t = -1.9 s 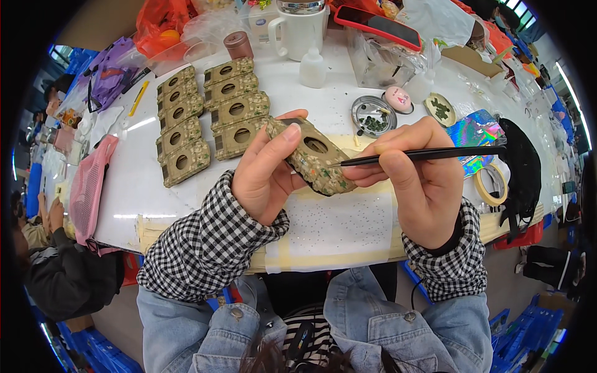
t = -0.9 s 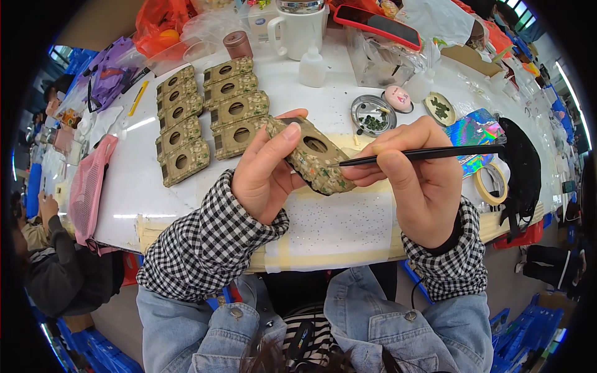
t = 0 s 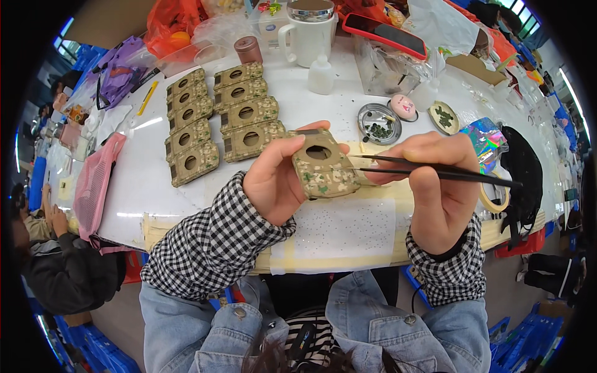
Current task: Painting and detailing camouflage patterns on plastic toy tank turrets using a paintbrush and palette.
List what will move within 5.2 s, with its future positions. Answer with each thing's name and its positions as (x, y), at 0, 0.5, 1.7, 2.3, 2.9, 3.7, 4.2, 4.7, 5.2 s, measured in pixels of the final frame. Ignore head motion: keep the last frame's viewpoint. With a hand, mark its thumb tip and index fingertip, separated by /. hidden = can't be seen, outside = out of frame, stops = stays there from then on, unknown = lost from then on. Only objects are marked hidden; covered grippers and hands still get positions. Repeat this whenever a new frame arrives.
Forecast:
black tweezers: (433, 172) (412, 216) hidden (412, 210) (411, 210) (412, 208) (415, 204) (439, 182) (410, 171)
left hand: (297, 133)/(328, 127) (304, 140)/(340, 129) (306, 141)/(336, 128) (303, 130)/(331, 122) (304, 132)/(323, 124) unknown
right hand: (423, 168)/(412, 149) (364, 229)/(365, 182) unknown

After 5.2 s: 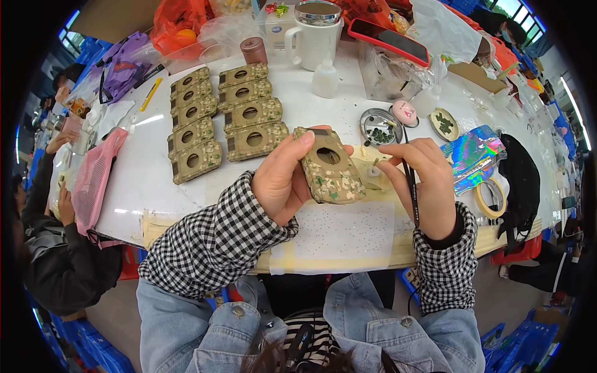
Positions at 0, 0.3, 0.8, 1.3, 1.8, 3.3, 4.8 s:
camouflage toy tank hull: (329, 166) (329, 167) (328, 167) (334, 174) (334, 174) (316, 164) (309, 175)
black tweezers: (409, 175) (402, 177) (438, 174) (410, 177) (408, 177) (426, 201) (423, 203)
small cream stick: (376, 162) (374, 164) (405, 152) (369, 170) (366, 171) (364, 151) (364, 151)
left hand: (305, 130)/(333, 130) (303, 129)/(333, 130) (303, 129)/(335, 131) (312, 136)/(343, 142) (312, 136)/(343, 142) (284, 123)/(328, 127) (276, 122)/(322, 131)
right hand: (388, 166)/(393, 151) (382, 167)/(388, 158) (406, 156)/(415, 147) (373, 170)/(373, 161) (371, 172)/(371, 163) (412, 200)/(405, 203) (407, 202)/(402, 205)

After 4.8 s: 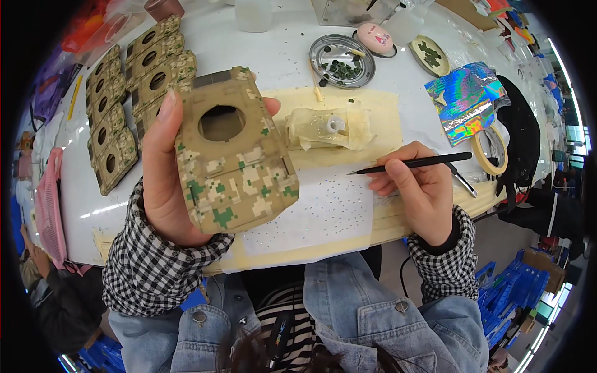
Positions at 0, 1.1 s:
camouflage toy tank hull: (233, 151) (231, 139)
black tweezers: (412, 163) (432, 160)
right hand: (391, 163)/(383, 165) (422, 152)/(408, 156)

